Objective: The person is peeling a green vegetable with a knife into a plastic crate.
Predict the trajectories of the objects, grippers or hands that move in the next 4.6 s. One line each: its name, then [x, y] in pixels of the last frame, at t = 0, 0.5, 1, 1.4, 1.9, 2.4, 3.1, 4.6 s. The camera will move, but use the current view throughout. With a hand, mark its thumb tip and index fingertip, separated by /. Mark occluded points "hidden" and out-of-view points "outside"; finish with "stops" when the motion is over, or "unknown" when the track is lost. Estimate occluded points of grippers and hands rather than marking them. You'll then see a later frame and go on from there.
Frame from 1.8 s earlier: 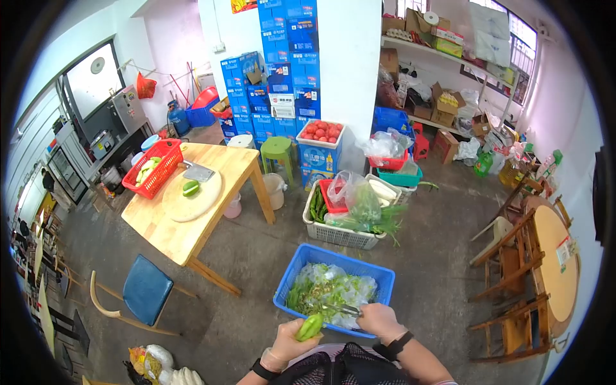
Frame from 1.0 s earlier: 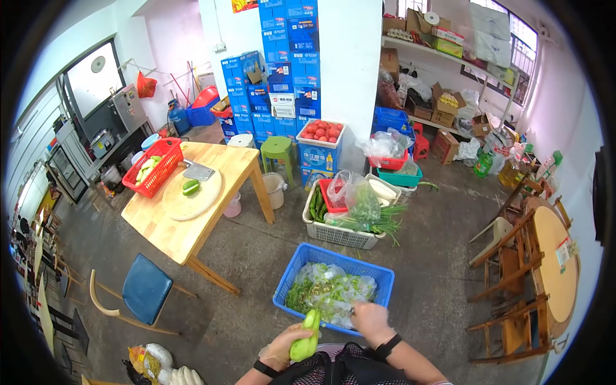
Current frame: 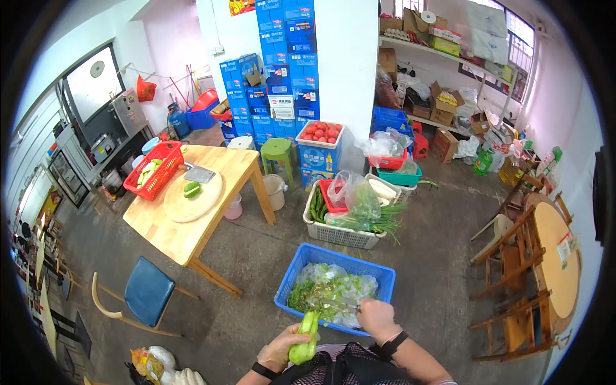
small peeling knife: [346, 306] [344, 307] [345, 306] [333, 303] [325, 309] [343, 299] [331, 308] [334, 313]
left hand: [309, 334]/[314, 327] [314, 338]/[317, 328] [315, 332]/[314, 320] [316, 330]/[315, 321] [314, 326]/[316, 318] [310, 329]/[314, 321] [291, 324]/[301, 333] [294, 312]/[320, 309]
right hand: [358, 310]/[362, 309] [353, 311]/[359, 311] [351, 310]/[357, 309] [346, 307]/[352, 306] [340, 312]/[346, 311] [358, 307]/[363, 305] [337, 313]/[342, 312] [342, 321]/[347, 321]

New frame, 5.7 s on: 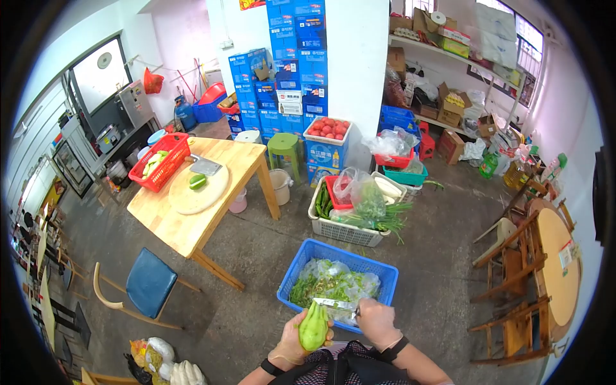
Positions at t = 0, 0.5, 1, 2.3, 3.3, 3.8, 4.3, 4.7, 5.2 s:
small peeling knife: [340, 306] [332, 311] [359, 297] [354, 293] [333, 308] [336, 304] [329, 309] [327, 313] [331, 309]
left hand: [304, 307]/[326, 307] [312, 321]/[329, 312] [325, 335]/[330, 314] [329, 332]/[324, 300] [325, 333]/[321, 310] stops
right hand: [360, 308]/[363, 308] [348, 318]/[353, 315] [372, 302]/[377, 302] [361, 302]/[364, 303] [352, 315]/[357, 315] [353, 312]/[358, 312] [346, 316]/[351, 315] stops

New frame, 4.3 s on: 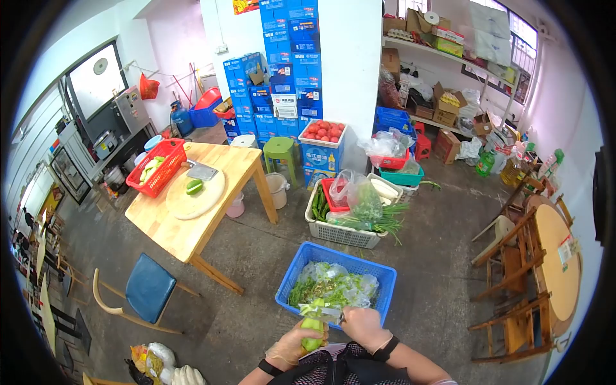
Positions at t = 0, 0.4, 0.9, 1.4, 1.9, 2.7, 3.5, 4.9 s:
green chayote: [313, 328] [313, 328] [312, 327] [313, 326] [313, 326] [308, 322] [306, 316] [313, 320]
small peeling knife: [326, 311] [324, 316] [328, 312] [338, 303] [325, 319] [345, 304] [327, 311] [321, 326]
left hand: [319, 332]/[322, 318] [318, 331]/[323, 318] [319, 333]/[324, 319] [317, 331]/[326, 318] [319, 331]/[324, 319] [316, 327]/[321, 317] [292, 299]/[318, 302] [303, 303]/[325, 307]

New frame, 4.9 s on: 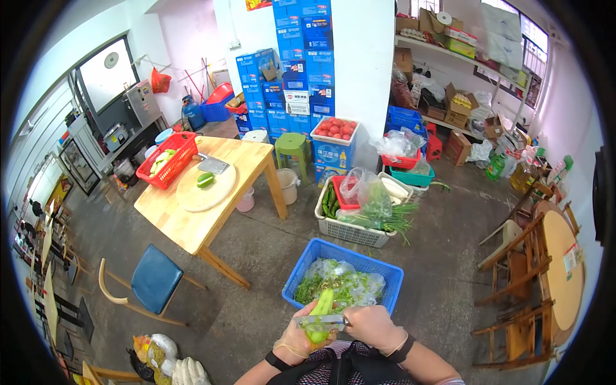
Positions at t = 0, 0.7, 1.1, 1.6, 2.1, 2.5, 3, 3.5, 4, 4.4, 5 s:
green chayote: [320, 316] [320, 315] [318, 315] [311, 309] [303, 306] [305, 305] [303, 302] [299, 299] [318, 303] [317, 308] [317, 310]
small peeling knife: [327, 321] [333, 312] [356, 299] [330, 313] [353, 299] [326, 314] [328, 313] [347, 297] [331, 314] [359, 288] [351, 300]
left hand: [311, 298]/[333, 303] [314, 297]/[334, 300] [313, 297]/[333, 304] [302, 288]/[319, 291] [287, 292]/[303, 294] [293, 289]/[309, 294] [290, 290]/[304, 292] [282, 288]/[294, 286] [301, 285]/[326, 285] [304, 286]/[330, 294] [304, 289]/[324, 292]
right hand: [347, 321]/[352, 318] [352, 314]/[357, 312] [373, 303]/[377, 302] [346, 318]/[354, 316] [366, 305]/[372, 304] [345, 319]/[352, 317] [343, 319]/[352, 317] [352, 310]/[359, 307] [349, 317]/[355, 316] [374, 296]/[378, 296] [365, 307]/[369, 305]

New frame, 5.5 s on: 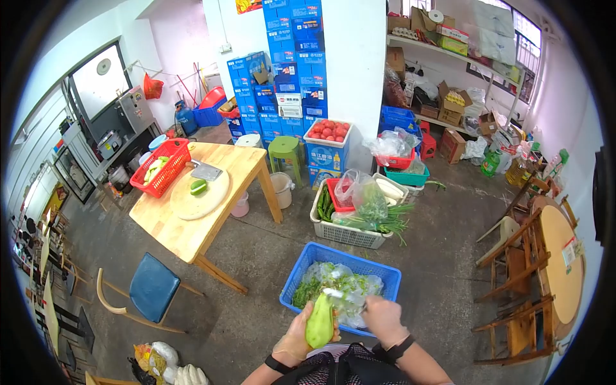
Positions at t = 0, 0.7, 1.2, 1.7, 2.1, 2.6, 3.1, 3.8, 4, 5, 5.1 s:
green chayote: [320, 322] [323, 323] [323, 326] [322, 325] [321, 329] [316, 334] [328, 311] stops
small peeling knife: [347, 297] [337, 309] [335, 310] [332, 317] [340, 316] [361, 306] [352, 298] [364, 288] [370, 287] [353, 299] [349, 300]
left hand: [309, 299]/[336, 309] [327, 330]/[335, 315] [327, 331]/[336, 319] [327, 332]/[334, 319] [321, 334]/[332, 330] [318, 340]/[329, 330] [334, 323]/[329, 306] [336, 330]/[341, 307] [335, 329]/[341, 310] [337, 324]/[339, 309] [336, 324]/[334, 306]
right hand: [365, 308]/[368, 306] [359, 313]/[363, 311] [354, 318]/[357, 316] [350, 324]/[355, 322] [357, 320]/[362, 317] [375, 316]/[379, 314] [366, 303]/[370, 302] [376, 299]/[383, 298] [379, 298]/[383, 297] [369, 304]/[373, 303] [369, 303]/[373, 303]

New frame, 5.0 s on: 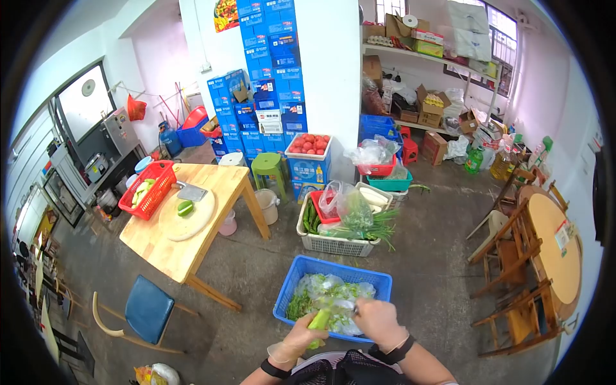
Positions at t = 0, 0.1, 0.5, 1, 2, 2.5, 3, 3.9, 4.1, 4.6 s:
small peeling knife: [342, 306] [338, 308] [353, 302] [332, 323] [332, 325] [349, 312] [338, 322] [338, 319] [340, 316] [335, 325]
left hand: [328, 332]/[329, 317] [328, 332]/[325, 315] [303, 301]/[322, 303] [308, 305]/[324, 304] [303, 306]/[313, 306] [305, 306]/[316, 304] [307, 302]/[319, 299] [317, 305]/[328, 303] [317, 308]/[327, 307] [320, 306]/[331, 306]
right hand: [358, 310]/[362, 309] [358, 309]/[362, 309] [363, 308]/[368, 306] [348, 325]/[352, 322] [352, 328]/[358, 326] [364, 319]/[368, 316] [353, 328]/[360, 324] [354, 323]/[359, 319] [358, 320]/[362, 317] [354, 325]/[358, 322]

